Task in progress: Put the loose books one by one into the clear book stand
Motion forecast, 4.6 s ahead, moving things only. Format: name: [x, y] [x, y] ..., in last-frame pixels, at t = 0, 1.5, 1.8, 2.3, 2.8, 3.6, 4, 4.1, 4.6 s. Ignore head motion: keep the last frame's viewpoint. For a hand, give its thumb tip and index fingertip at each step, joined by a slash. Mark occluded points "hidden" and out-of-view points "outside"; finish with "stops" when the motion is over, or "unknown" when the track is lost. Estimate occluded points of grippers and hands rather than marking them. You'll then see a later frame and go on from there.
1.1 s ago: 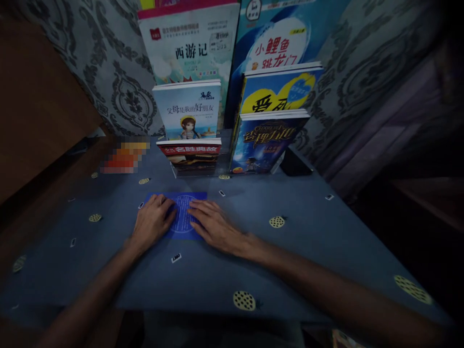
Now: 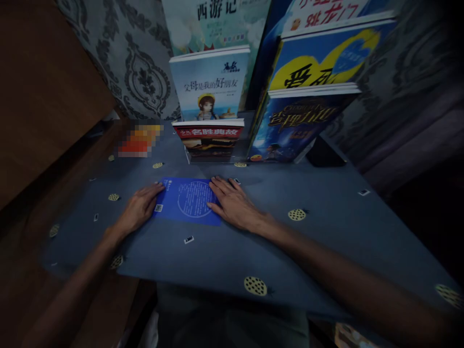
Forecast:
blue booklet with white lettering: [186, 200] [186, 201] [187, 201] [186, 200] [201, 191] [204, 225] [206, 222] [203, 222] [207, 214]
left hand: [157, 196]/[165, 187] [159, 201]/[160, 188] [177, 226]/[188, 205] [173, 215]/[192, 203] [187, 177]/[188, 178] [194, 216]/[197, 209] [195, 211]/[200, 200] [193, 205]/[199, 194] [189, 194]/[196, 182]
right hand: [207, 203]/[206, 185] [204, 203]/[198, 189] [210, 195]/[204, 184] [210, 192]/[205, 187] [254, 154]/[227, 170] [201, 199]/[191, 189] [209, 197]/[201, 185] [209, 197]/[202, 186] [174, 253]/[162, 242]

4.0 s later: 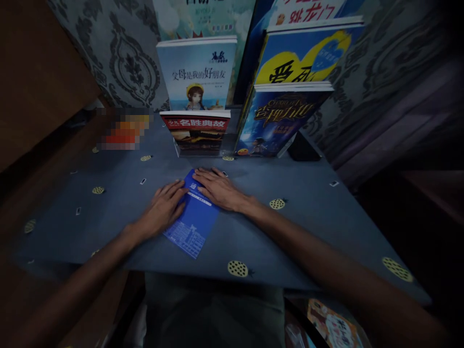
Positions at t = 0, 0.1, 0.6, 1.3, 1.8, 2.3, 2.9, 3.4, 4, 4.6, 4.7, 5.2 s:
blue booklet with white lettering: [194, 213] [191, 213] [195, 205] [192, 210] [191, 209] [192, 213] [190, 214] [190, 213] [193, 197] [194, 169] [190, 170] [188, 179]
left hand: [183, 202]/[189, 192] [181, 196]/[188, 185] [177, 185]/[185, 174] [181, 195]/[195, 186] [173, 264]/[197, 259] [184, 209]/[181, 195] [192, 184]/[183, 179] [196, 181]/[190, 175] [190, 168]/[188, 169] [175, 170]/[179, 169] stops
right hand: [197, 188]/[190, 177] [198, 189]/[190, 178] [162, 243]/[150, 233] [220, 200]/[214, 185] [220, 200]/[215, 185] [217, 203]/[214, 186] [210, 211]/[214, 185] [210, 212]/[216, 175] [210, 190]/[212, 192] [224, 175]/[221, 184] [223, 180]/[214, 181] [222, 183]/[209, 176]

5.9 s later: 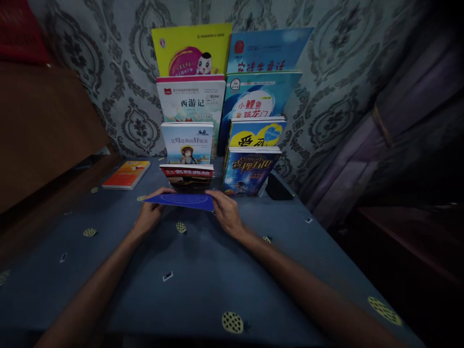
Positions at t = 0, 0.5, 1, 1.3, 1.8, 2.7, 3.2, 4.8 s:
blue booklet with white lettering: [183, 201] [187, 179] [190, 172] [190, 171] [190, 173] [190, 171] stops
left hand: [172, 198]/[176, 195] [176, 176]/[177, 175] [175, 178]/[176, 178] [172, 177]/[172, 178] [173, 180]/[172, 180] [172, 173]/[170, 168] [171, 165]/[170, 166] [173, 165]/[180, 151]
right hand: [211, 198]/[201, 192] [212, 178]/[204, 172] [210, 177]/[207, 183] [209, 180]/[206, 183] [211, 179]/[207, 180] [210, 174]/[207, 173] stops

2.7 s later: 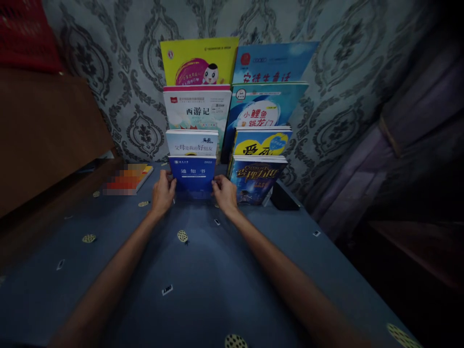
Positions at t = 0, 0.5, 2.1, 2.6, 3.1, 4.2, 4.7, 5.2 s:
left hand: [174, 180]/[173, 175] [174, 171]/[173, 172] [176, 171]/[184, 158] [177, 172]/[185, 158] [177, 173]/[185, 158] [177, 174]/[185, 157] [171, 171]/[177, 164] [156, 171]/[160, 167]
right hand: [213, 181]/[210, 180] [212, 181]/[209, 182] [212, 181]/[210, 184] [212, 182]/[212, 180] [212, 180]/[209, 178] [204, 184]/[204, 164] [205, 181]/[202, 169] [204, 181]/[201, 173]

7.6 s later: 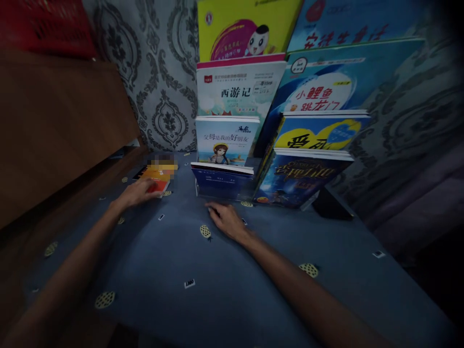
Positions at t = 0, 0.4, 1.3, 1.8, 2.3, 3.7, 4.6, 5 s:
orange and yellow paperback: [154, 180] [153, 181] [165, 231] [146, 246] [152, 290] [226, 286] [221, 271] [221, 271]
left hand: [160, 192]/[155, 187] [156, 185]/[143, 181] [161, 230]/[152, 215] [160, 228]/[150, 213] [152, 221]/[154, 210] [199, 224]/[202, 219] [200, 223]/[206, 214] [198, 221]/[200, 213]
right hand: [209, 210]/[201, 205] [209, 210]/[201, 205] [186, 233]/[184, 219] [180, 268]/[176, 226] [197, 243]/[192, 232] [224, 226]/[217, 221] [225, 231]/[226, 213] [234, 228]/[231, 219]

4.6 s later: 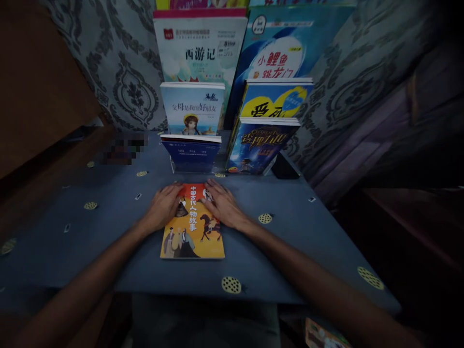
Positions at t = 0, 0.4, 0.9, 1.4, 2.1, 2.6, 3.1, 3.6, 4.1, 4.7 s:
orange and yellow paperback: [193, 221] [192, 221] [195, 218] [196, 220] [190, 213] [177, 204] [178, 204] [179, 205] stops
left hand: [179, 196]/[184, 187] [176, 194]/[178, 187] [201, 244]/[202, 218] [202, 264]/[206, 223] [184, 256]/[197, 215] [164, 228]/[183, 213] [203, 217]/[202, 199] stops
right hand: [202, 199]/[203, 185] [210, 196]/[207, 189] [204, 203]/[204, 188] [212, 268]/[202, 213] [205, 223]/[200, 201] [216, 206]/[207, 199] [219, 203]/[207, 195] [219, 203]/[207, 195] [220, 202]/[209, 196] [219, 207]/[210, 204]

